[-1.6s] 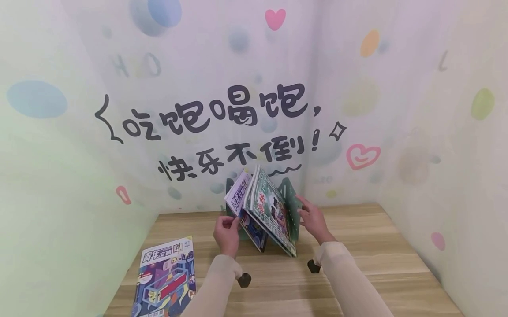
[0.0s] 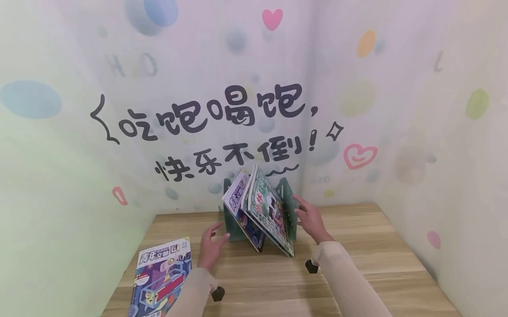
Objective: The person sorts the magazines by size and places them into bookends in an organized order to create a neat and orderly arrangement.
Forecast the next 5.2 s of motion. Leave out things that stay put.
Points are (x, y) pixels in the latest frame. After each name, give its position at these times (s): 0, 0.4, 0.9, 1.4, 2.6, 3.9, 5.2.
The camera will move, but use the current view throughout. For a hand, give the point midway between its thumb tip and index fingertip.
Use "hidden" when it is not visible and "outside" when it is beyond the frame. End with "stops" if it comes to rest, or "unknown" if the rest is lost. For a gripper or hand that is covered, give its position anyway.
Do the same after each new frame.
left hand: (224, 228) (219, 231) (217, 231) (213, 235) (197, 245) (180, 256) (162, 268)

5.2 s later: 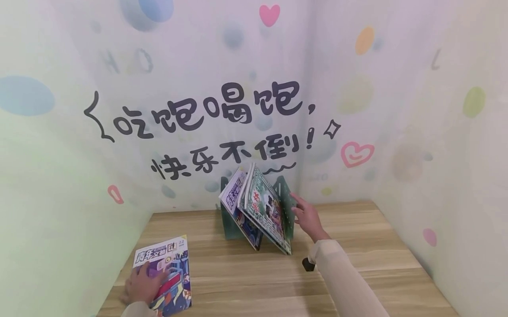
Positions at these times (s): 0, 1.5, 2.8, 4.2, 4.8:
left hand: (158, 267) (155, 269) (155, 271) (148, 273) (151, 266)

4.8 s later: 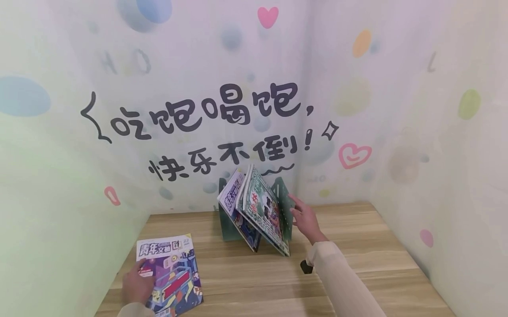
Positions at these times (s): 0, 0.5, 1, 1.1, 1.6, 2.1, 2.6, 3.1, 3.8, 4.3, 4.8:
purple illustrated magazine: (170, 276) (172, 274) (174, 271) (174, 271) (177, 270) (179, 268) (180, 267) (183, 265) (186, 263) (191, 262) (194, 261)
left hand: (149, 268) (151, 265) (152, 262) (152, 261) (155, 257) (157, 254) (158, 252) (162, 249) (165, 247) (171, 246) (172, 245)

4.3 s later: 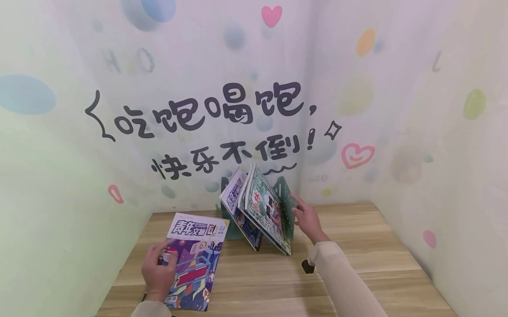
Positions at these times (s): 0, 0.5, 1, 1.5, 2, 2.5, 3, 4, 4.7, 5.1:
purple illustrated magazine: (193, 261) (196, 259) (198, 254) (202, 248) (211, 239) (217, 236) (220, 233) (226, 228) stops
left hand: (173, 244) (174, 243) (176, 240) (182, 236) (193, 228) (198, 227) (201, 226) (210, 219) stops

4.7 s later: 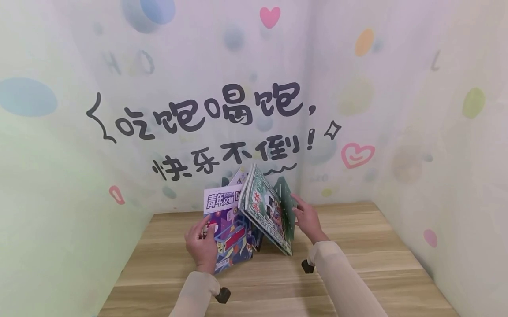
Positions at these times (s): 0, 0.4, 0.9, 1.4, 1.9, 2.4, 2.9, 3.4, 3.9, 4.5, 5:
purple illustrated magazine: (229, 229) (229, 229) (231, 231) (232, 232) (233, 233) (235, 234) (234, 228) (232, 220) (231, 216) (232, 213) (236, 214)
left hand: (210, 219) (211, 220) (214, 219) (215, 219) (215, 220) (218, 222) (219, 221) (218, 219) (218, 216) (221, 215) (225, 218)

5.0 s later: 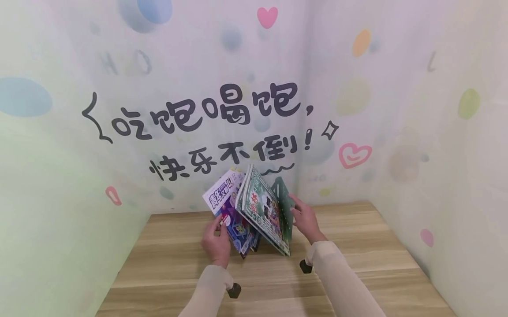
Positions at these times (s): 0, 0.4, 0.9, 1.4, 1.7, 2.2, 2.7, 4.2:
left hand: (222, 218) (225, 220) (225, 219) (226, 216) (228, 216) (230, 214) (232, 213) (238, 220)

